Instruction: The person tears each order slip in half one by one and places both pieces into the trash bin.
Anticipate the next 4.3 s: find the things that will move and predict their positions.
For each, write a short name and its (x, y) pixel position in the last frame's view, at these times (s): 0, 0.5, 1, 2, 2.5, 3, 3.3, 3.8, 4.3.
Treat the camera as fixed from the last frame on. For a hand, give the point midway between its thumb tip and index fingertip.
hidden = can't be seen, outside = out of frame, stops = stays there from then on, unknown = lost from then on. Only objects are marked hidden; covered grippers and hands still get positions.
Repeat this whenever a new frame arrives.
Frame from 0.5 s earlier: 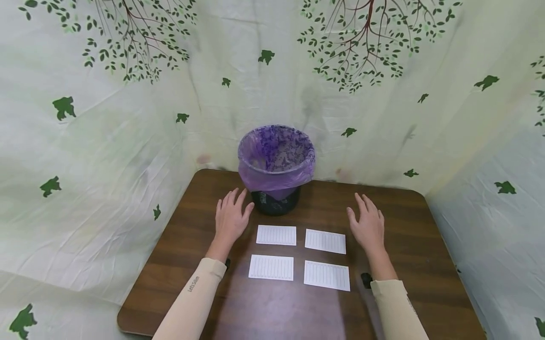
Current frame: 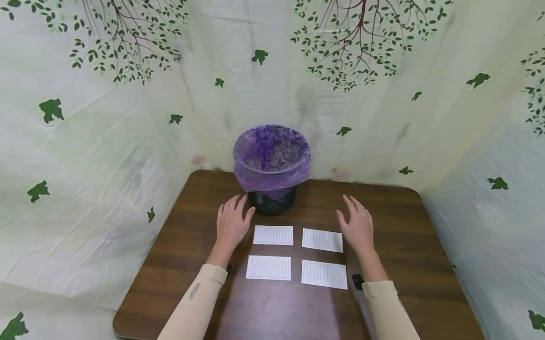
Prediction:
left hand: (243, 201) (245, 203) (252, 207) (257, 217) (260, 217) (260, 219) (261, 221) (263, 221) (264, 224)
right hand: (333, 203) (325, 203) (320, 206) (299, 216) (293, 218) (285, 220) (282, 222) (279, 225) (273, 226)

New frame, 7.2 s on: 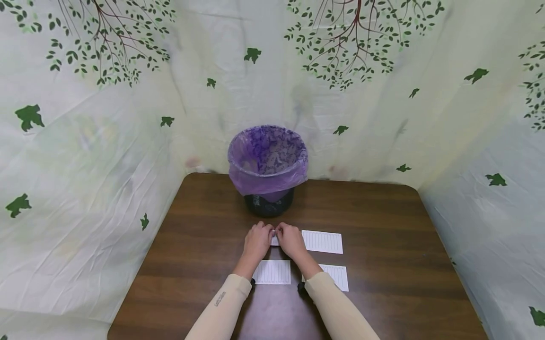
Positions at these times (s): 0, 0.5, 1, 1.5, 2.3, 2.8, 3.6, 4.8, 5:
white lined order slip: (274, 239) (282, 237) (291, 239) (293, 238) (297, 239) (298, 232) stops
left hand: (265, 231) (273, 229) (282, 230) (285, 229) (289, 229) (289, 223) (287, 220) stops
right hand: (269, 231) (277, 229) (285, 230) (288, 230) (292, 229) (293, 223) (294, 220) (301, 218) (304, 218)

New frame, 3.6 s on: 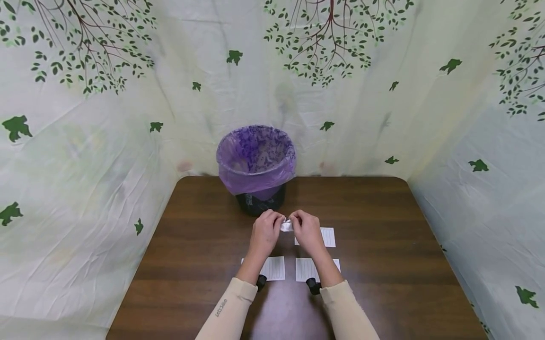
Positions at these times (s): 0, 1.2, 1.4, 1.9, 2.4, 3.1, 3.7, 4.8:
white lined order slip: (286, 226) (287, 224) (287, 224) (287, 223) (275, 226) (271, 222) (258, 188) (248, 161)
left hand: (276, 217) (272, 217) (272, 217) (270, 217) (264, 216) (260, 212) (244, 178) (237, 157)
right hand: (283, 217) (290, 214) (293, 215) (295, 215) (299, 215) (298, 210) (288, 175) (265, 153)

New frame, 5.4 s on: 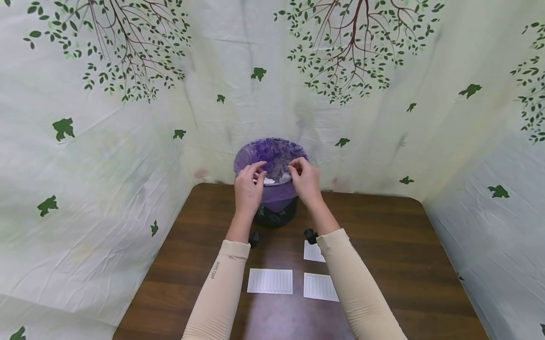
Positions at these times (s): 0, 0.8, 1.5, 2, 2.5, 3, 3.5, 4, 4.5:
left hand: (258, 166) (255, 182) (263, 208) (257, 226) (258, 246) (260, 260) (261, 272) stops
right hand: (282, 166) (294, 177) (297, 203) (295, 220) (285, 240) (277, 254) (269, 266) (269, 268) (270, 271)

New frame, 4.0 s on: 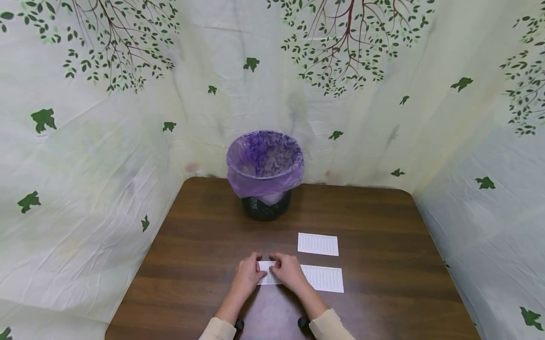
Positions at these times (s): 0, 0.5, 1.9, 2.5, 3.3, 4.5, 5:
white lined order slip: (267, 273) (268, 272) (288, 251) (294, 241) (294, 232) (279, 227) (276, 224)
left hand: (255, 264) (257, 263) (278, 245) (284, 234) (281, 223) (265, 217) (261, 214)
right hand: (263, 261) (264, 264) (280, 245) (286, 234) (289, 225) (306, 224) (311, 219)

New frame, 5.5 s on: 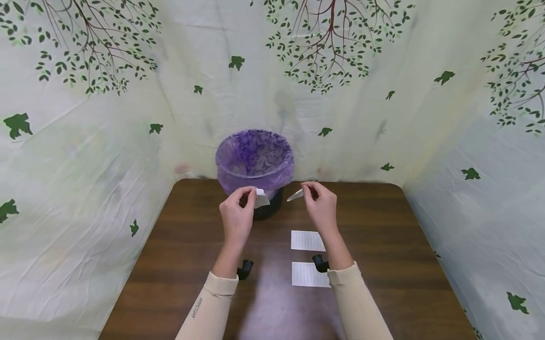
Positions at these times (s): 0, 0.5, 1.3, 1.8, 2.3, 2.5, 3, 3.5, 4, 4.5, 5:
white lined order slip: (261, 198) (252, 161) (255, 172) hidden hidden hidden hidden hidden hidden hidden hidden
white lined order slip: (310, 241) (310, 241) (310, 241) (310, 241) (310, 241) (310, 241) (310, 241) (310, 233) (314, 233) (317, 229) (300, 231)
left hand: (247, 189) (237, 153) (243, 159) (273, 185) (294, 216) (298, 222) (298, 232) (299, 235) (301, 235) (298, 229) (290, 223)
right hand: (296, 186) (274, 156) (267, 159) (294, 179) (310, 216) (310, 225) (307, 232) (306, 235) (307, 236) (301, 230) (291, 228)

